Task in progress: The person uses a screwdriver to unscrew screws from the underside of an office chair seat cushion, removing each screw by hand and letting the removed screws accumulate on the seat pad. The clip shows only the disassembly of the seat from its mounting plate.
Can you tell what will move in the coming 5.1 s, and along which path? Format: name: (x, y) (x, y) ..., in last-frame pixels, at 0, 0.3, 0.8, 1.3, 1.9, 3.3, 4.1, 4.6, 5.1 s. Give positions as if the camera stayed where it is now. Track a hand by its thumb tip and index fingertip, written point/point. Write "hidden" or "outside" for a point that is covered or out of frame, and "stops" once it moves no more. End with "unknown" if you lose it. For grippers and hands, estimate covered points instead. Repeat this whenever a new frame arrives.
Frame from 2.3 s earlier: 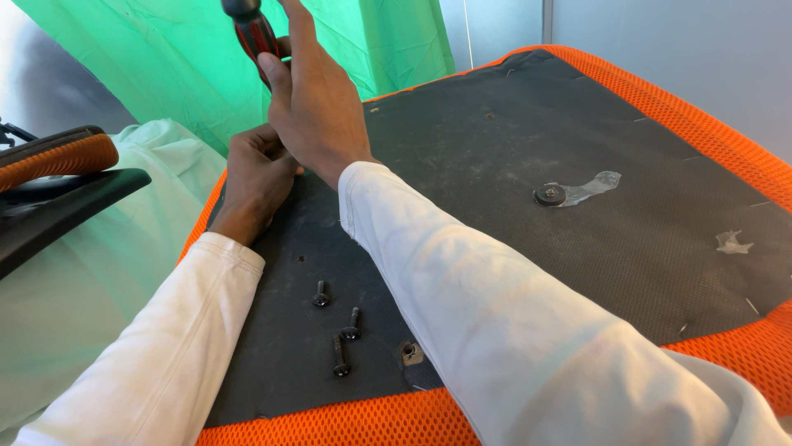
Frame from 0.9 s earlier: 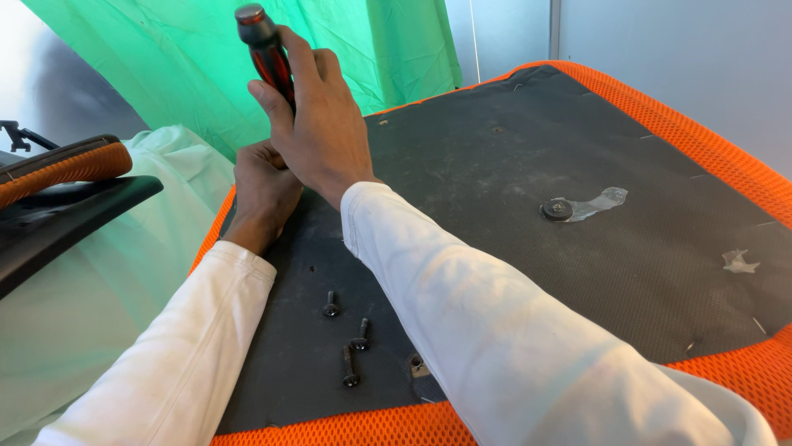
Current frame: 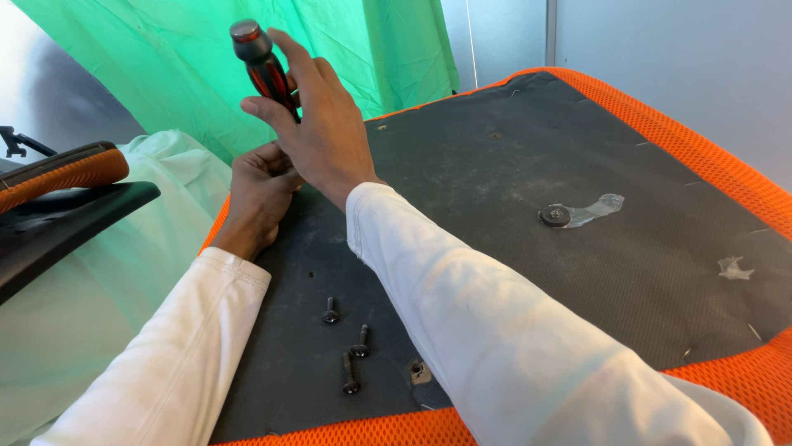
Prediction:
red and black screwdriver: (275, 89) (267, 91) (274, 89) (266, 86) (263, 195) (314, 116) (305, 89) stops
left hand: (311, 168)/(313, 153) (310, 166)/(303, 157) (314, 172)/(315, 157) (312, 172)/(314, 158) (325, 171)/(323, 165) (286, 182)/(297, 145) (296, 184)/(314, 161) stops
right hand: (248, 105)/(279, 38) (246, 104)/(263, 52) (246, 99)/(266, 37) (243, 102)/(254, 38) (241, 160)/(245, 158) (306, 125)/(301, 100) (291, 102)/(308, 92) (294, 97)/(313, 97) (293, 100)/(306, 88)

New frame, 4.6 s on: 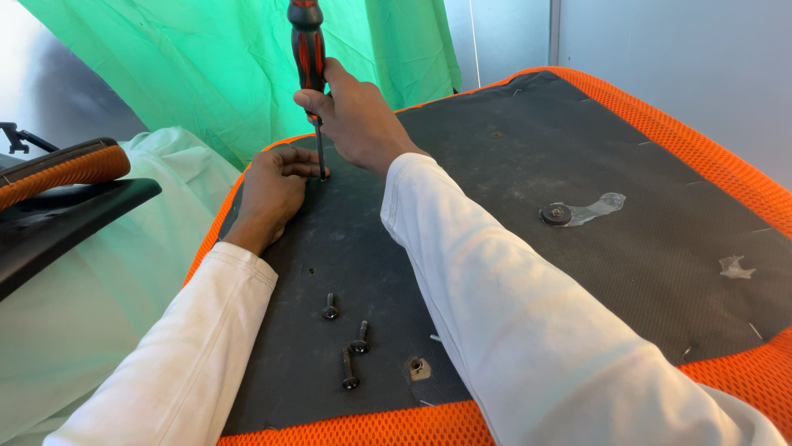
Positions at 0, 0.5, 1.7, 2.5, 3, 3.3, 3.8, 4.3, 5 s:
red and black screwdriver: (313, 84) (311, 85) (307, 85) (301, 91) (289, 88) (291, 84) (295, 85) (290, 92) (292, 93)
left hand: (297, 183)/(316, 160) (299, 181)/(318, 162) (326, 162)/(318, 150) (319, 162)/(312, 154) (317, 166)/(319, 161) (327, 160)/(319, 156) (319, 158)/(311, 146) (343, 165)/(317, 143) (336, 167)/(316, 131)
right hand: (298, 93)/(316, 93) (297, 96)/(310, 84) (283, 98)/(305, 26) (284, 103)/(304, 30) (280, 103)/(289, 36) (280, 96)/(296, 29) (281, 97)/(302, 35) (277, 103)/(298, 43) (279, 100)/(298, 41)

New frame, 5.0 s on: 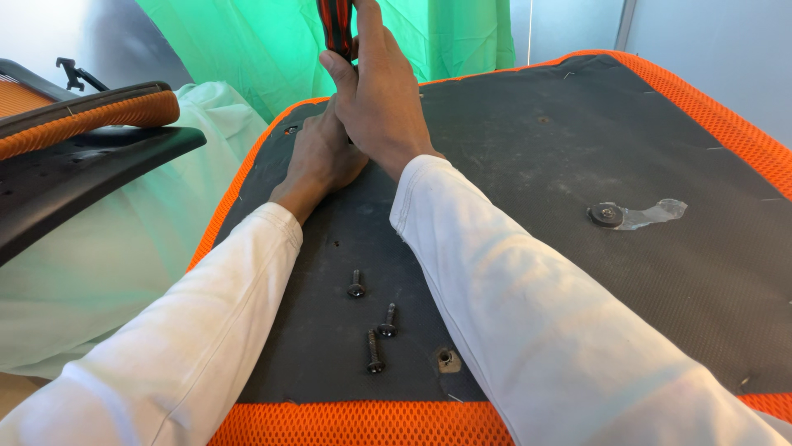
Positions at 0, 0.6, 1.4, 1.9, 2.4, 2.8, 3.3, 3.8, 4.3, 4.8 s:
left hand: (374, 135)/(358, 94) (370, 138)/(358, 130) (362, 133)/(353, 135) (361, 132)/(354, 128) (379, 135)/(359, 115) (366, 136)/(357, 110) (360, 136)/(355, 114) (347, 148)/(354, 119) (346, 141)/(358, 106) (354, 123)/(358, 85)

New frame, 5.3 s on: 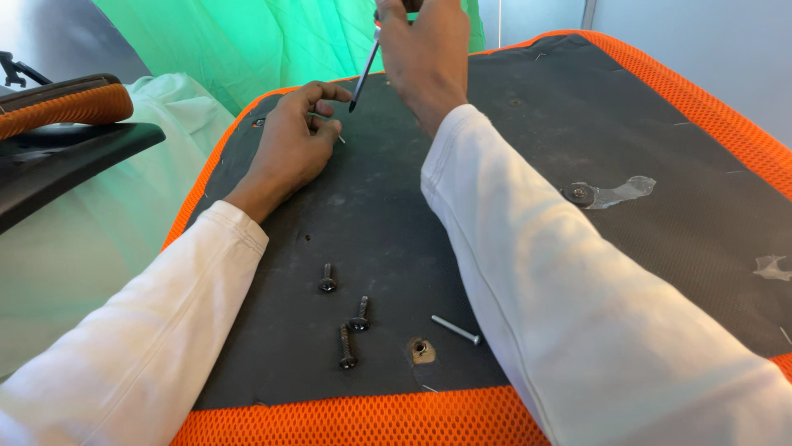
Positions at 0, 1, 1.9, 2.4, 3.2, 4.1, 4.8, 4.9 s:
red and black screwdriver: (381, 27) (459, 49) (468, 45) (465, 33) (493, 44) outside (493, 5) (487, 10)
silver screw: (455, 330) hidden (470, 285) hidden hidden hidden (455, 234) (443, 241)
silver screw: (339, 138) (411, 189) hidden hidden hidden hidden (387, 211) (387, 211)
left hand: (337, 129)/(347, 99) (497, 334)/(491, 203) (531, 291)/(453, 168) (511, 263)/(492, 254) (500, 227)/(499, 202) (420, 169)/(442, 164) (431, 223)/(447, 180) (421, 210)/(439, 160)
right hand: outside/(389, 3) (471, 20)/(499, 3) (480, 20)/(510, 2) outside (496, 21)/(516, 19) outside outside outside

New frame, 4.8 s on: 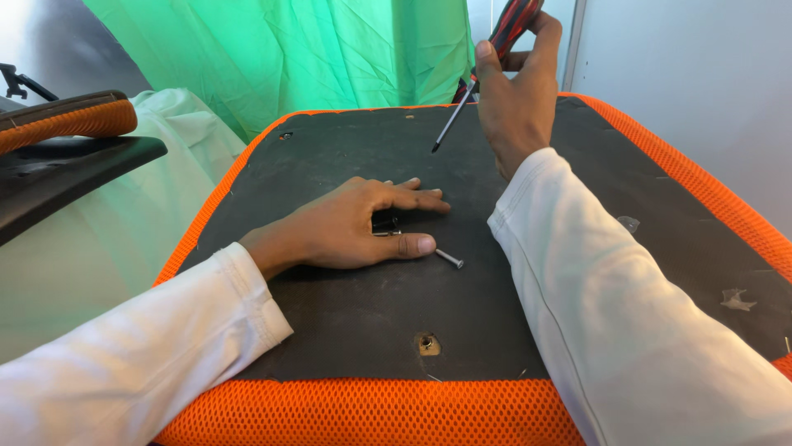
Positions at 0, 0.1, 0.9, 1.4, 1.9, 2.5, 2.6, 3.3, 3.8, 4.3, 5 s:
red and black screwdriver: (489, 56) (483, 60) (572, 147) (590, 143) (577, 155) (581, 206) (583, 211) (614, 113) (590, 85) (612, 159) (560, 132)
orange mesh seat cushion: (460, 225) (460, 225) (460, 225) (460, 225) (460, 225) (443, 236) (448, 236) (417, 226) (425, 212) (440, 219) (433, 212)
silver screw: (449, 258) (438, 263) (438, 263) (404, 239) (373, 216) (330, 237) (335, 234) hidden hidden hidden hidden
left hand: (428, 247)/(443, 207) (420, 235)/(437, 189) (409, 301)/(437, 197) (452, 238)/(454, 227) (374, 211)/(392, 213) (324, 250)/(348, 227) (327, 247)/(351, 224) (386, 227)/(380, 206) (437, 230)/(406, 204) (444, 237)/(413, 205) (409, 229)/(386, 206)
right hand: (483, 46)/(521, 14) (485, 40)/(516, 21) (547, 151)/(663, 78) (566, 148)/(673, 95) (553, 158)/(624, 119) (553, 219)/(617, 189) (547, 227)/(630, 191) (612, 141)/(663, 96) (585, 91)/(628, 63) (606, 155)/(637, 166) (567, 113)/(569, 123)

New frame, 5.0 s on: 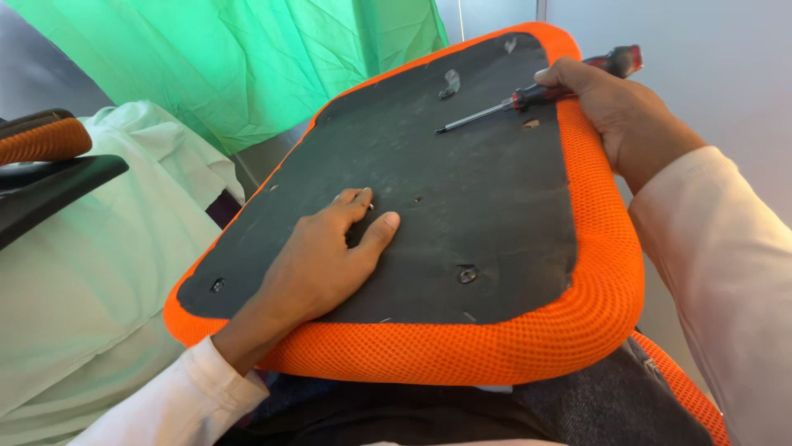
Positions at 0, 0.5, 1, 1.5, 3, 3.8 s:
red and black screwdriver: (540, 93) (574, 87) (532, 161) (562, 139) (547, 116) (559, 86)
orange mesh seat cushion: (415, 198) (411, 192) (389, 193) (385, 204) stops
left hand: (390, 220)/(365, 199) (463, 240)/(383, 191) (529, 277)/(431, 195) (523, 281)/(445, 207) (530, 280)/(447, 213) (484, 249)/(472, 223)
right hand: (545, 71)/(548, 83) (572, 64)/(594, 74) (497, 168)/(512, 153) (561, 104)/(569, 123) (524, 107)/(598, 65) (537, 28)/outside

